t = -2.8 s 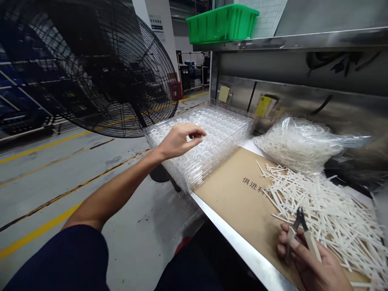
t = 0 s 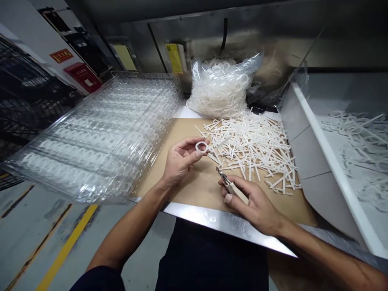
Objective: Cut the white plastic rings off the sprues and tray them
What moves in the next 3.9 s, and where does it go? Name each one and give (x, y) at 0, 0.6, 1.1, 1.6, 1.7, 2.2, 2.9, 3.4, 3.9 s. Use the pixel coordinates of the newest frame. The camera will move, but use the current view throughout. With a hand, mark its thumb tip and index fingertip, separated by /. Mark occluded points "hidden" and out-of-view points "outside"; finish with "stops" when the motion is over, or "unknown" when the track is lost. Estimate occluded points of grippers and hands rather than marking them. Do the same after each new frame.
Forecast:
flush cutters with beige handles: (229, 185) (232, 179) (232, 181) (233, 180) (232, 181) (233, 174) (231, 178) (232, 177) (234, 178)
white plastic ring: (202, 147) (215, 162) (217, 164) (216, 164) (217, 164) (217, 163) (211, 161) (203, 189) (200, 187)
left hand: (205, 152)/(202, 139) (218, 169)/(214, 155) (220, 172)/(216, 158) (220, 172)/(216, 158) (221, 172)/(216, 158) (222, 171)/(216, 157) (215, 170)/(210, 155) (211, 200)/(199, 187) (209, 198)/(194, 186)
right hand: (226, 194)/(221, 191) (232, 186)/(224, 189) (232, 184)/(226, 191) (232, 185)/(228, 192) (232, 185)/(228, 193) (233, 178)/(236, 194) (232, 184)/(228, 191) (233, 184)/(226, 184) (236, 186)/(227, 184)

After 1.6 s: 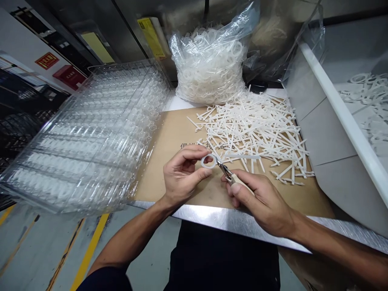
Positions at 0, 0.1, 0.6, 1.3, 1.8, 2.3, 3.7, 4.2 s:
flush cutters with beige handles: (231, 177) (231, 177) (231, 169) (229, 173) (229, 173) (232, 173) (229, 173) (228, 173)
white plastic ring: (209, 161) (209, 161) (210, 159) (201, 159) (196, 191) (193, 189) stops
left hand: (214, 170)/(207, 154) (215, 170)/(207, 154) (216, 169)/(208, 153) (207, 169)/(199, 151) (207, 202)/(191, 190) (204, 200)/(186, 189) (200, 199)/(184, 189) (202, 197)/(184, 189)
right hand: (229, 183)/(227, 191) (230, 183)/(227, 192) (231, 175)/(236, 192) (231, 181)/(228, 187) (232, 181)/(225, 180) (236, 183)/(227, 180) (234, 183)/(225, 181) (232, 184)/(224, 181)

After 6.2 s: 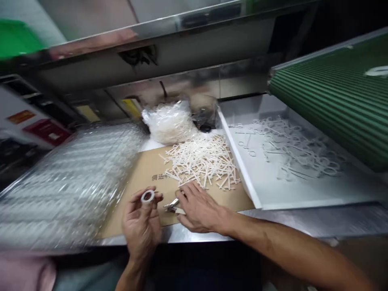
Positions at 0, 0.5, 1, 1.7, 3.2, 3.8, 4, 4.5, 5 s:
flush cutters with beige handles: (175, 207) (183, 208) stops
white plastic ring: (148, 196) (161, 206) (162, 204) (168, 202) (167, 201) (173, 202) (175, 201) (178, 178) (77, 181)
left hand: (152, 197)/(146, 193) (163, 207)/(164, 197) (167, 207)/(167, 195) (167, 204)/(166, 196) (169, 205)/(162, 199) (175, 205)/(168, 199) (179, 206)/(171, 198) (172, 202)/(172, 193) (175, 204)/(175, 194)
right hand: (179, 218)/(179, 199) (179, 212)/(170, 196) (180, 208)/(160, 203) (182, 206)/(165, 196) (180, 200)/(177, 199) (177, 196)/(178, 204) (178, 196)/(179, 206) (176, 178)/(183, 180) (72, 180)/(81, 183)

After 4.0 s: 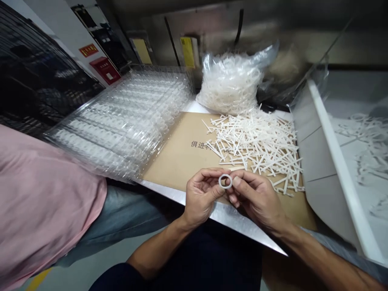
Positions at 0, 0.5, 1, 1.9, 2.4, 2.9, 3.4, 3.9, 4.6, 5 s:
white plastic ring: (226, 181) (234, 156) (129, 119) hidden hidden hidden hidden hidden hidden hidden
white sprue with two rings: hidden hidden hidden hidden hidden hidden hidden hidden (207, 195) (221, 199)
left hand: (227, 187)/(221, 175) (211, 175)/(212, 166) (213, 178)/(215, 168) (215, 176)/(215, 166) (210, 177)/(214, 171) (216, 181)/(219, 184) (213, 183)/(216, 175) (212, 173)/(214, 158) (203, 185)/(205, 171) (208, 191)/(210, 178)
right hand: (232, 178)/(228, 187) (235, 156)/(237, 159) (125, 116)/(132, 123) (131, 120)/(140, 128) (307, 84)/(305, 98) outside unknown

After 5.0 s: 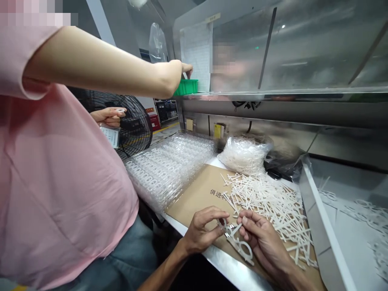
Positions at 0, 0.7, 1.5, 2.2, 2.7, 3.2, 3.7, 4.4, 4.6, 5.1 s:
white sprue with two rings: (238, 241) (241, 223) (239, 218) (230, 227) (234, 225) (235, 227) (235, 227) (228, 220) (218, 210) (219, 215)
left hand: (227, 233)/(230, 219) (230, 232)/(228, 215) (230, 223)/(226, 208) (236, 234)/(232, 213) (227, 226)/(226, 211) (227, 227)/(227, 213) (226, 226)/(227, 214) (218, 218)/(220, 212) (211, 214)/(213, 210) (205, 223)/(207, 209)
right hand: (240, 218)/(241, 216) (242, 226)/(240, 223) (245, 225)/(244, 226) (252, 225)/(251, 223) (240, 234)/(240, 217) (242, 233)/(242, 220) (243, 232)/(244, 219) (241, 230)/(239, 215) (243, 228)/(239, 212) outside/(276, 265)

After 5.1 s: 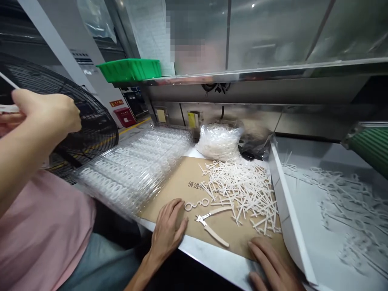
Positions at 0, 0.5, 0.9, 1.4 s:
right hand: (252, 268)/(246, 241) (253, 258)/(248, 228) (254, 254)/(245, 233) (247, 255)/(244, 239)

